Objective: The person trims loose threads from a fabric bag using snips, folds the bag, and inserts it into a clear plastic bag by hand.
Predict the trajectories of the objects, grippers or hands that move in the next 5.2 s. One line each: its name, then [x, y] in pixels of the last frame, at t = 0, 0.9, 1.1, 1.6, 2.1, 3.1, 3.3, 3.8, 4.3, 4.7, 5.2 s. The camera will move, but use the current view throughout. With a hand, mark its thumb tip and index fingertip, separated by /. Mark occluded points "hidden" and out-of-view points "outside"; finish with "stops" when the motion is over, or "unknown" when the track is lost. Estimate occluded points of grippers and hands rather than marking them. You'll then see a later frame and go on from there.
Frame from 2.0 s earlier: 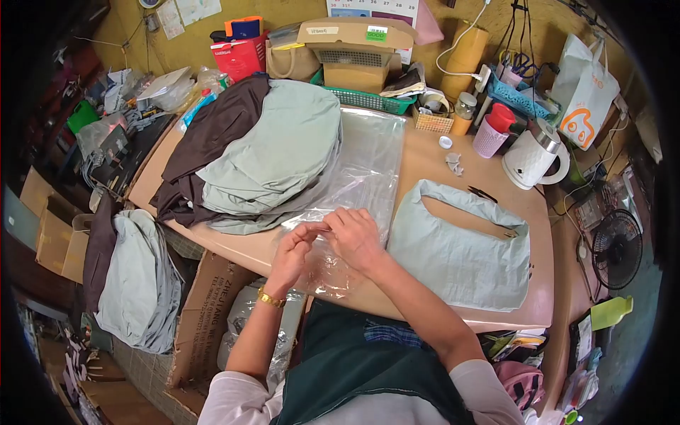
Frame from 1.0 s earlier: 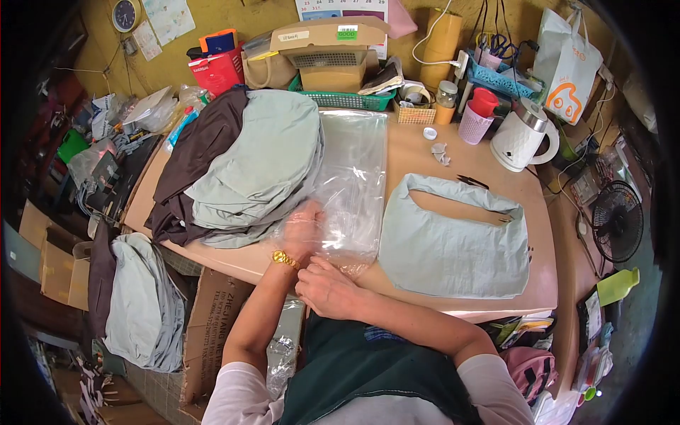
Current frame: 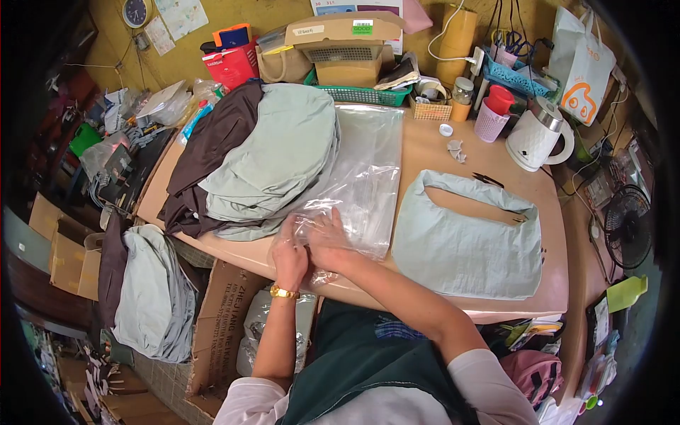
clear plastic bag: [351, 198] [346, 199] [346, 202] [343, 211] [216, 321] [387, 309] [407, 309] [402, 316] [409, 303] [425, 306] [455, 320]
left hand: [296, 235]/[295, 223] [287, 269]/[292, 258] [280, 274]/[290, 264] [294, 298]/[299, 290] [99, 404]/[93, 400] [447, 282]/[436, 278] [445, 262]/[437, 270] [437, 267]/[441, 277] [435, 257]/[431, 267] [425, 281]/[414, 281] [472, 297]/[466, 292]
right hand: [312, 243]/[308, 225] [309, 246]/[300, 225] [304, 254]/[296, 231] [297, 242]/[314, 204] [300, 226]/[323, 193] [464, 279]/[468, 273] [468, 263]/[470, 269] [433, 271]/[439, 277] [468, 249]/[469, 260] [517, 246]/[514, 268] [487, 286]/[495, 278]

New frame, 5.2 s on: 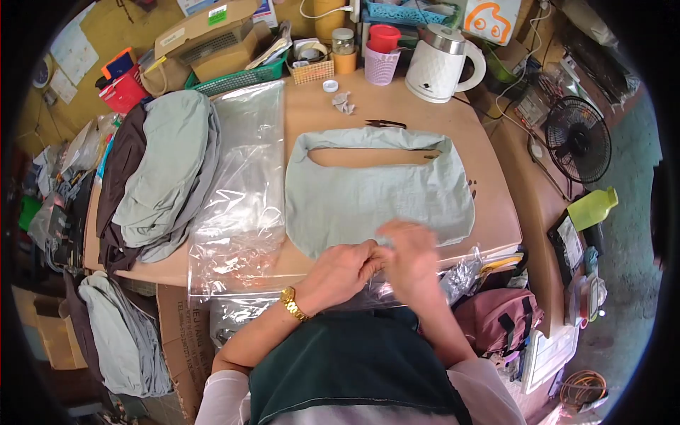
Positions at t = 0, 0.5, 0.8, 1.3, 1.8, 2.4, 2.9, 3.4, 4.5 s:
clear plastic bag: [361, 289] [346, 284] [339, 284] [342, 290] [341, 287] [319, 279] [286, 277] [278, 258] [308, 244]
left hand: [374, 259]/[366, 255] [346, 245]/[334, 243] [346, 248]/[332, 263] [359, 257]/[344, 264] [356, 256]/[344, 262] [328, 269]/[316, 272] [333, 205]/[322, 225] [288, 149]/[282, 168] [225, 127]/[226, 138]
right hand: [391, 243]/[397, 231] [356, 245]/[357, 247] [359, 239]/[362, 241] [372, 230]/[371, 242] [370, 229]/[368, 236] [366, 243]/[366, 253] [344, 281]/[349, 270] [374, 306]/[360, 282] [434, 319]/[419, 297]

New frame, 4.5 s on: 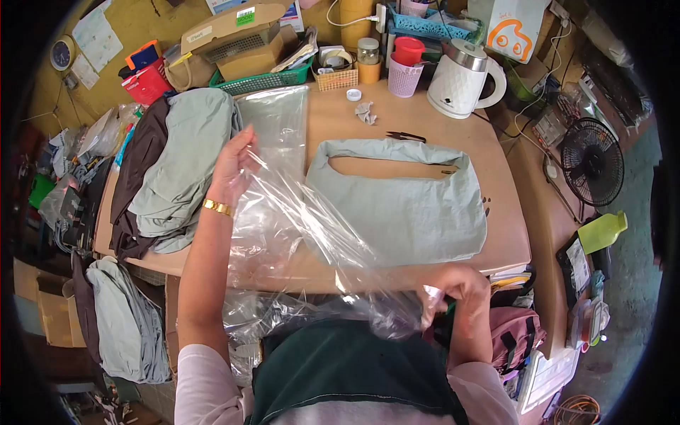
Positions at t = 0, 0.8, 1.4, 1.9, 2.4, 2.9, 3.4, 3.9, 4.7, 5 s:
pale green fabric shoulder bag: [396, 206] [396, 206] [396, 206] [396, 206] [396, 206] [396, 206] [396, 206] [396, 206] [401, 222] [436, 229]
clear plastic bag: [324, 250] [367, 266] [350, 264] [359, 262] [310, 246] [311, 251] [328, 244] [346, 128] [313, 160] [344, 191]
left hand: [250, 129]/[250, 140] [289, 239]/[295, 239] [267, 237]/[279, 231] [276, 232]/[282, 238] [245, 198]/[254, 203] [208, 196]/[230, 195] [234, 194]/[236, 217] [180, 196]/[191, 165] [374, 252]/[341, 228] [393, 268]/[378, 237]
right hand: [439, 331]/[427, 309] [492, 230]/[476, 230] [481, 241]/[465, 244] [467, 226]/[450, 234] [458, 228]/[436, 247] [411, 322]/[415, 307] [421, 297]/[414, 289] [529, 173]/[509, 148] [449, 285]/[443, 261] [458, 233]/[450, 224]

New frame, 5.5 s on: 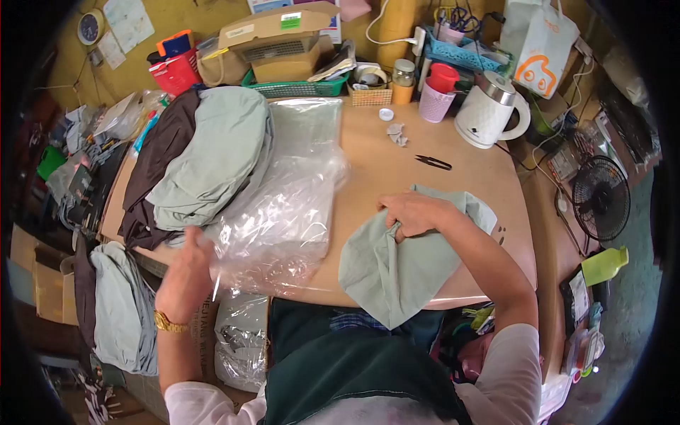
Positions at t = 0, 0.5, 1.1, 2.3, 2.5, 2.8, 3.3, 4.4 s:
pale green fabric shoulder bag: [409, 257] [426, 247] [358, 250] [448, 228] [432, 219] [456, 225] [452, 250] [467, 231]
clear plastic bag: [282, 212] [273, 147] [335, 170] [450, 234] [441, 233] [451, 235] [441, 254] [467, 248]
left hand: [201, 266]/[212, 253] [217, 159]/[237, 118] [334, 227]/[383, 203] [410, 301]/[400, 276] [423, 297]/[419, 281] [409, 287]/[394, 234] [435, 315]/[464, 250] [437, 319]/[420, 330]
right hand: [400, 240]/[394, 228] [463, 251]/[465, 245] [377, 200]/[354, 192] [433, 229]/[428, 204] [413, 227]/[422, 197] [430, 233]/[444, 200] [410, 215]/[431, 189] [395, 218]/[406, 185]

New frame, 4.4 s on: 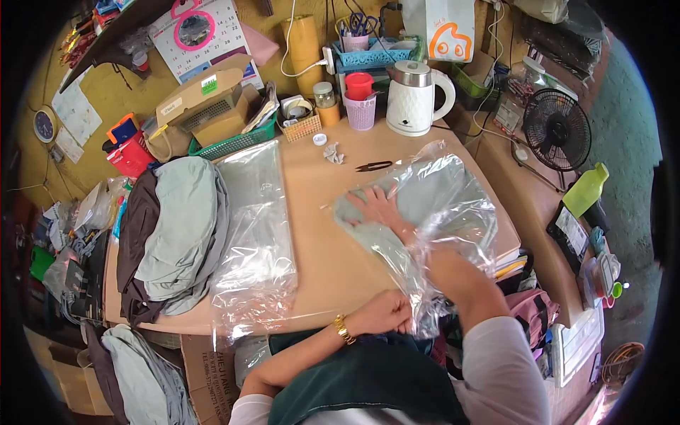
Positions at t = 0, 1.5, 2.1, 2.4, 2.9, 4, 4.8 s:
pale green fabric shoulder bag: [425, 218] [394, 246] [397, 239] [252, 197] [263, 260] [298, 259] [287, 269]
clear plastic bag: [425, 234] [406, 260] [433, 248] [307, 184] [303, 231] [349, 254] [298, 256]
left hand: [414, 309]/[404, 324] [320, 245]/[328, 243] [322, 195]/[327, 190] [210, 258]/[214, 254] [232, 312]/[240, 311] [489, 280]/[512, 257] [317, 299]/[302, 266]
right hand: [351, 230]/[352, 197] [377, 230]/[382, 200] [514, 198]/[508, 164] [458, 193]/[453, 183] [379, 197]/[374, 195] [321, 236]/[315, 235] [266, 249]/[254, 223]

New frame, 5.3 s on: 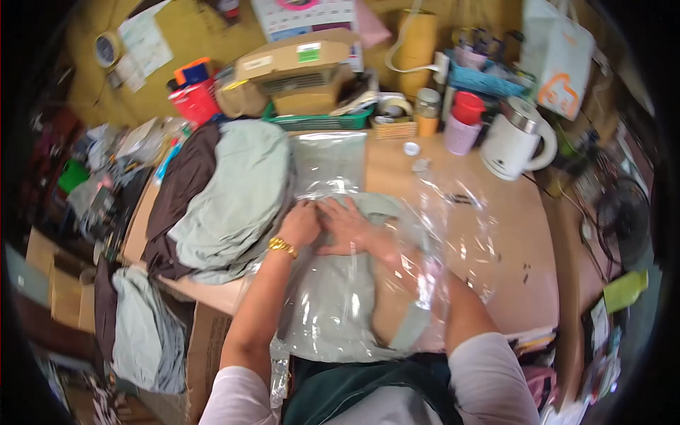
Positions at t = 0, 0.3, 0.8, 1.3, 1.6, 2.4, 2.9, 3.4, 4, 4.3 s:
pale green fabric shoulder bag: [338, 278] [350, 282] [358, 277] [358, 277] [358, 277] [373, 264] [353, 275] [362, 285] stops
clear plastic bag: [372, 271] [388, 281] [419, 284] [421, 269] [410, 267] [429, 153] [427, 240] [402, 270] [414, 289] [419, 290]
left hand: [312, 218]/[312, 205] [312, 202]/[304, 204] [316, 197]/[304, 201] [352, 227]/[339, 199] [337, 213]/[331, 191] [138, 402]/[105, 342] [276, 248]/[278, 212] [360, 223]/[344, 197] [408, 182]/[396, 186] [326, 156]/[303, 154]
right hand: [319, 252]/[315, 216] [364, 281]/[353, 258] [533, 338]/[533, 333] [470, 264]/[486, 248] [513, 264]/[530, 263] unknown

